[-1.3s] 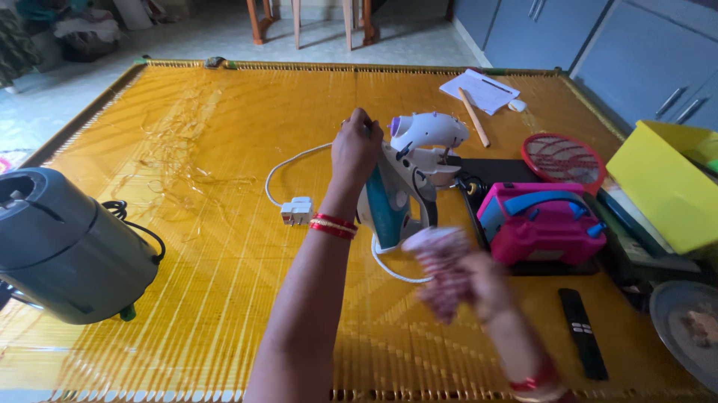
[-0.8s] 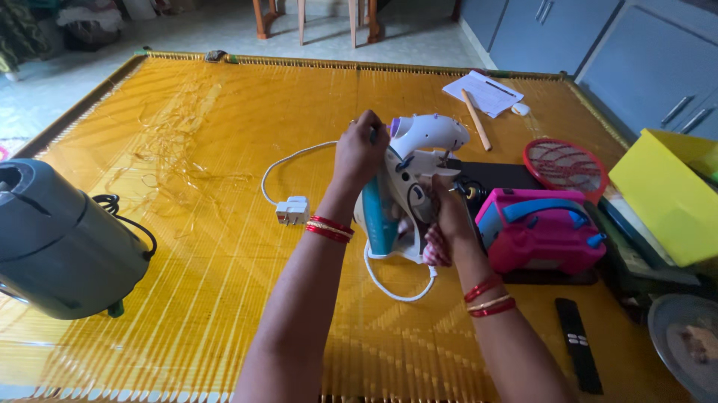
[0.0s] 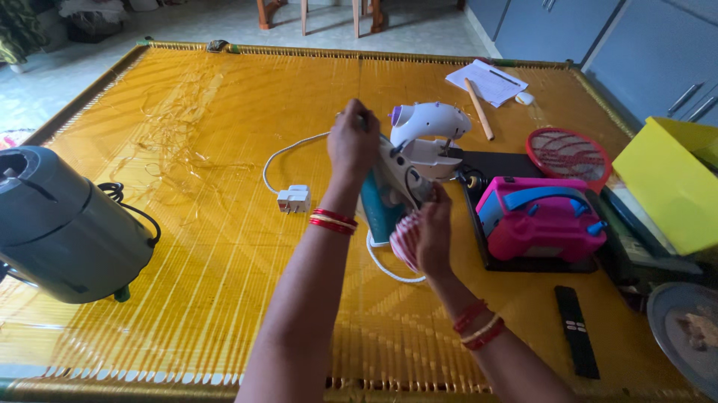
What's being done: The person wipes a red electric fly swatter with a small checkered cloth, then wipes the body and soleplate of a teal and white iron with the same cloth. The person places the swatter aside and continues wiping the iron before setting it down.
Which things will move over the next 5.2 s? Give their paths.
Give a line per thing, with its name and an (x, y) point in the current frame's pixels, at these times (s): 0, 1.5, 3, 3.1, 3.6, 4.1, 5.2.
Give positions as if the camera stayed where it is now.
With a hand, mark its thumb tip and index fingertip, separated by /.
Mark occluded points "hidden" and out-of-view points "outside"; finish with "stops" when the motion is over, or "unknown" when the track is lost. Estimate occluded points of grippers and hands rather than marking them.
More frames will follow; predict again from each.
teal and white iron: (388, 193) (364, 200) (323, 202) (325, 201) (325, 206) (324, 210) (319, 213)
red and white checkered cloth: (407, 236) (430, 201) (455, 166) (438, 166) (372, 225) (372, 165) (312, 153)
left hand: (372, 113)/(365, 114) (355, 180)/(329, 152) (296, 183)/(271, 169) (296, 184)/(273, 167) (307, 190)/(285, 168) (307, 195)/(286, 171) (312, 198)/(289, 172)
right hand: (428, 201)/(426, 191) (448, 187)/(430, 186) (456, 161)/(474, 162) (438, 163)/(444, 158) (379, 194)/(378, 179) (397, 134)/(392, 138) (334, 178)/(325, 155)

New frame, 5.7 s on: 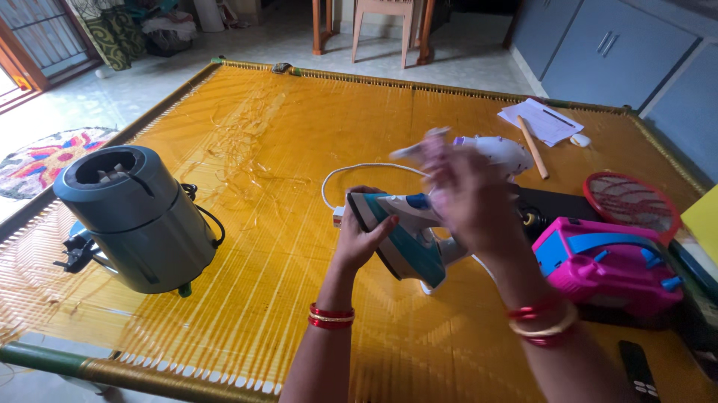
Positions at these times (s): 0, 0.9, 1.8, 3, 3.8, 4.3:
teal and white iron: (406, 235) (411, 246) (409, 243) (418, 228) (417, 241) (417, 244)
red and white checkered cloth: (435, 166) (370, 203) (402, 187) (444, 239) (520, 242) (479, 256)
left hand: (396, 221)/(375, 192) (388, 221)/(374, 189) (377, 209)/(375, 194) (382, 204)/(381, 195) (370, 207)/(375, 196) (388, 212)/(391, 195)
right hand: (437, 182)/(442, 165) (373, 196)/(383, 191) (405, 220)/(414, 201) (435, 240)/(443, 235) (549, 231)/(541, 227) (473, 230)/(455, 228)

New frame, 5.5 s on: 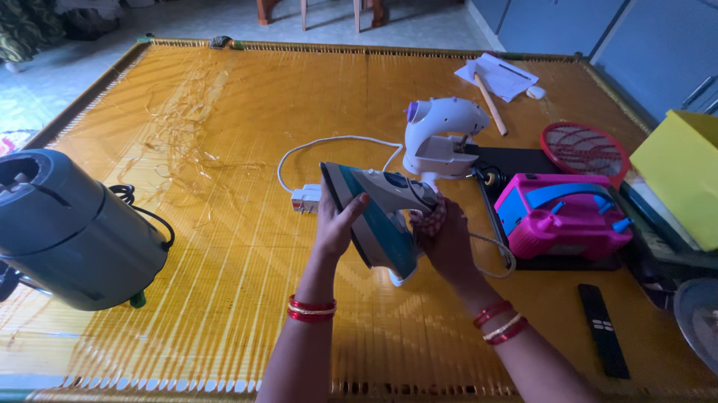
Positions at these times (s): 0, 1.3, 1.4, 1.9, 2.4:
teal and white iron: (381, 214) (372, 215) (372, 214) (354, 215) (352, 200)
red and white checkered cloth: (431, 219) (412, 260) (412, 257) (343, 189) (400, 259)
left hand: (364, 196)/(348, 169) (345, 197)/(333, 172) (347, 196)/(331, 171) (326, 186)/(316, 163) (289, 183)/(308, 169)
right hand: (414, 224)/(432, 201) (416, 278)/(413, 239) (414, 275)/(411, 241) (355, 227)/(343, 186) (411, 286)/(393, 271)

